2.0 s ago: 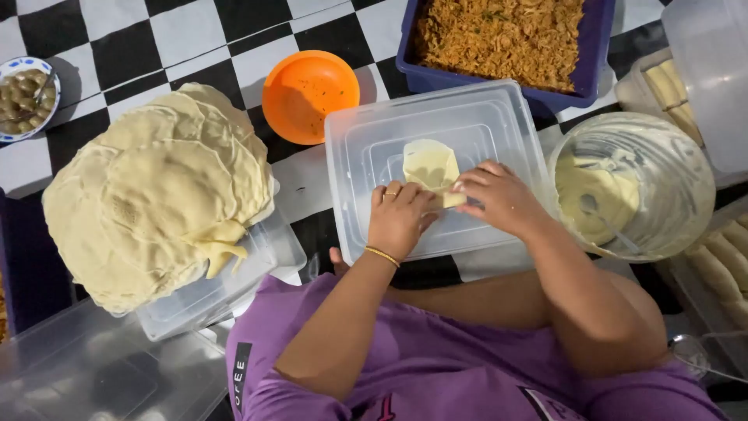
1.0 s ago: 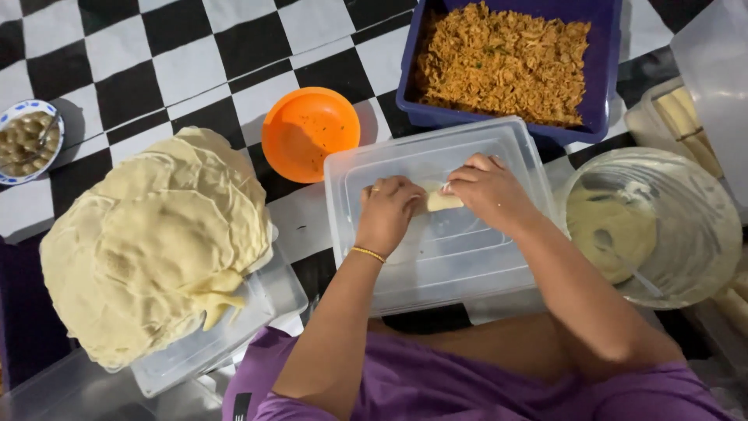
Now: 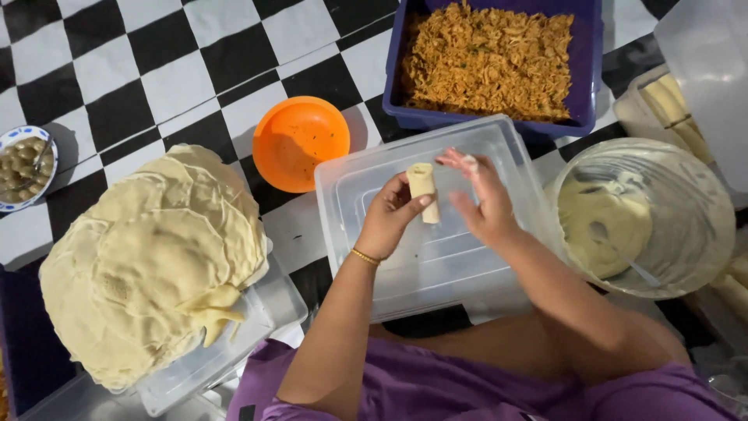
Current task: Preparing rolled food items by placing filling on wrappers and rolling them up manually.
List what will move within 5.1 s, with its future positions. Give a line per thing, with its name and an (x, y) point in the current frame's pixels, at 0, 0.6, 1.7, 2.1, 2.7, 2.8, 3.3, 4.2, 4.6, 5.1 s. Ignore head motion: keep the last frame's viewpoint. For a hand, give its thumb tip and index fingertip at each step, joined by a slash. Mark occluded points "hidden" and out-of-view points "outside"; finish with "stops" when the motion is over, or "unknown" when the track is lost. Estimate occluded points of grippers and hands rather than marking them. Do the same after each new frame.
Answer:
filled pastry roll: (423, 193) (430, 201) outside outside hidden hidden hidden outside outside hidden
empty clear plastic tub: (709, 76) (709, 76) (709, 76) (709, 76) (709, 76) (709, 76) (709, 76) (709, 76) (709, 76) (736, 77)
left hand: (431, 203)/(425, 175) (367, 204)/(424, 189) unknown
right hand: (449, 189)/(453, 156) (431, 221)/(442, 183) outside outside (507, 258)/(531, 249) (504, 262)/(537, 248) (516, 256)/(527, 245) (533, 268)/(541, 260) (666, 194)/(668, 189) (714, 188)/outside

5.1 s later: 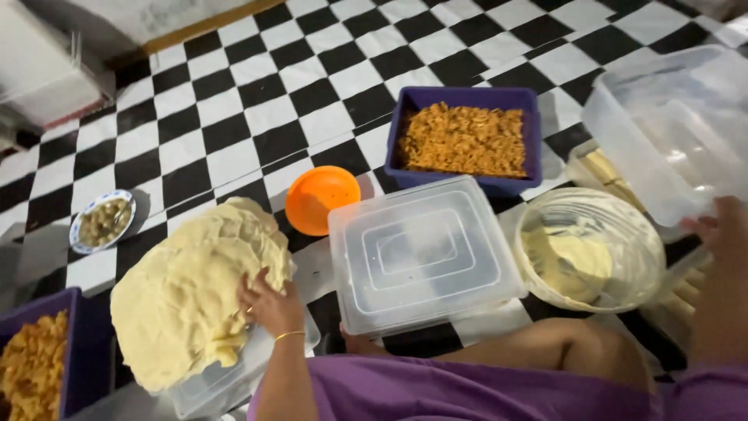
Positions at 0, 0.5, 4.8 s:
empty clear plastic tub: (678, 131) (541, 53) (325, 124)
clear tub stacked full of rolls: (690, 292) hidden outside
left hand: (289, 285)/(269, 273) (317, 271)/(306, 258) unknown
right hand: (688, 220)/(714, 200) (531, 113)/(530, 111) outside

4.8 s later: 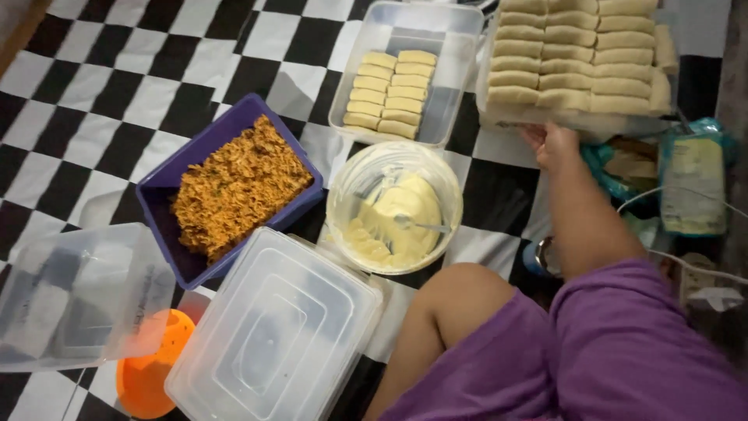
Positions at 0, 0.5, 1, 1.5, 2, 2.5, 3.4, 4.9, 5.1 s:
clear tub stacked full of rolls: (575, 58) (527, 78) stops
small tin can: (541, 257) (510, 249) (591, 212) hidden hidden hidden hidden hidden hidden
right hand: (550, 118)/(546, 116) (522, 275)/(517, 239) (531, 254)/(537, 217) (520, 263)/(524, 252) unknown

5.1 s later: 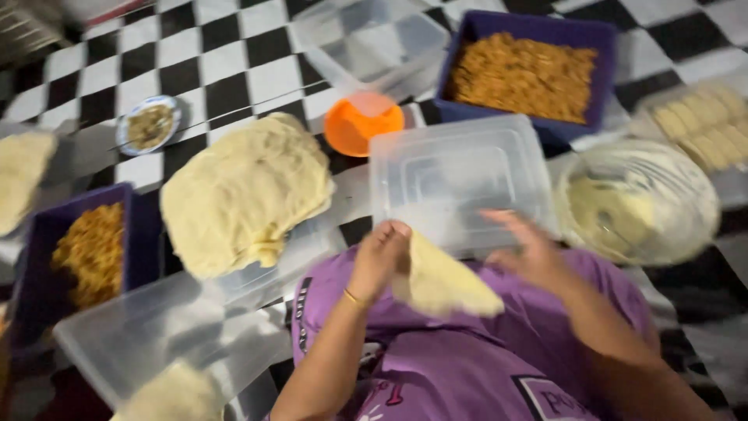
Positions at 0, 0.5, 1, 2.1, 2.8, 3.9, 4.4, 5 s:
round pastry wrapper: (442, 281) (438, 308) (448, 291) (468, 203) (475, 189) stops
pinch of shredded orange filling: hidden hidden hidden hidden (530, 74) (471, 202) (478, 206) (488, 201)
left hand: (404, 232)/(408, 239) (426, 298)/(424, 287) (419, 277)/(422, 279) (462, 267)/(445, 242) (420, 147)/(419, 140) (456, 196)/(457, 186) (464, 202)/(463, 192) (467, 201)/(466, 195)
right hand: (484, 259)/(487, 216) (476, 290)/(467, 282) (511, 282)/(503, 286) (503, 236)/(502, 235) (511, 77)/(520, 60) (468, 202)/(469, 184) (477, 199)/(477, 189) (508, 170)/(509, 162)

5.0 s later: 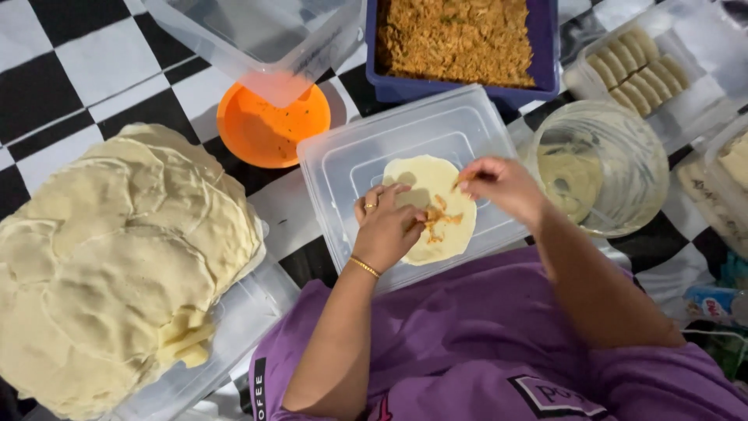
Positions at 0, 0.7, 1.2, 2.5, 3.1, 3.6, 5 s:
metal spoon: (573, 199) (573, 199) (573, 199) (573, 199) (573, 199) (568, 207) (459, 225)
left hand: (422, 229)/(418, 221) (420, 231)/(414, 222) (419, 232)/(414, 227) (408, 235)/(399, 226) (389, 216)/(391, 207) (387, 211)/(389, 208) (383, 206)/(382, 203)
right hand: (464, 187)/(463, 176) (435, 235)/(440, 220) (441, 227)/(443, 223) (463, 218)/(466, 213) (598, 183)/(604, 187) (585, 211)/(588, 216) (493, 237)/(486, 236)

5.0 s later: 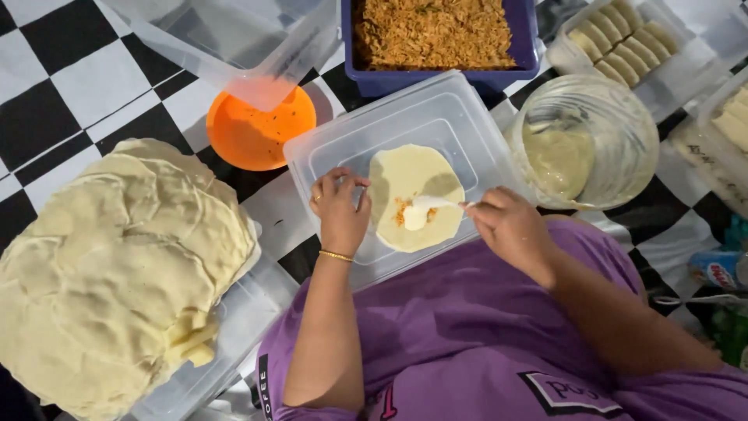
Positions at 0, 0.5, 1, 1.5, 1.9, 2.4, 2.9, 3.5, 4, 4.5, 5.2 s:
round pastry wrapper: (415, 198) (405, 189) (401, 186) (405, 188) (408, 188) (412, 188) (404, 184) (404, 191) (404, 191) (405, 186) (405, 194)
metal spoon: (442, 203) (574, 183) (569, 189) stops
left hand: (367, 193)/(366, 189) (400, 244)/(391, 239) (384, 213)/(378, 212) (386, 222)/(383, 219) (375, 236)/(371, 235) (407, 227)/(403, 223) (426, 242)/(417, 207) (412, 240)/(409, 210) (411, 237)/(406, 213) (409, 213)/(393, 203) (388, 203)/(378, 209)
right hand: (478, 212)/(471, 212) (585, 174)/(601, 180) (431, 218)/(429, 198) (401, 237)/(399, 215) (398, 231)/(394, 222) (454, 218)/(449, 200) (434, 210)/(433, 207) (421, 227)/(423, 213) (423, 226)/(423, 211) (428, 214)/(431, 206) (426, 229)/(427, 212)

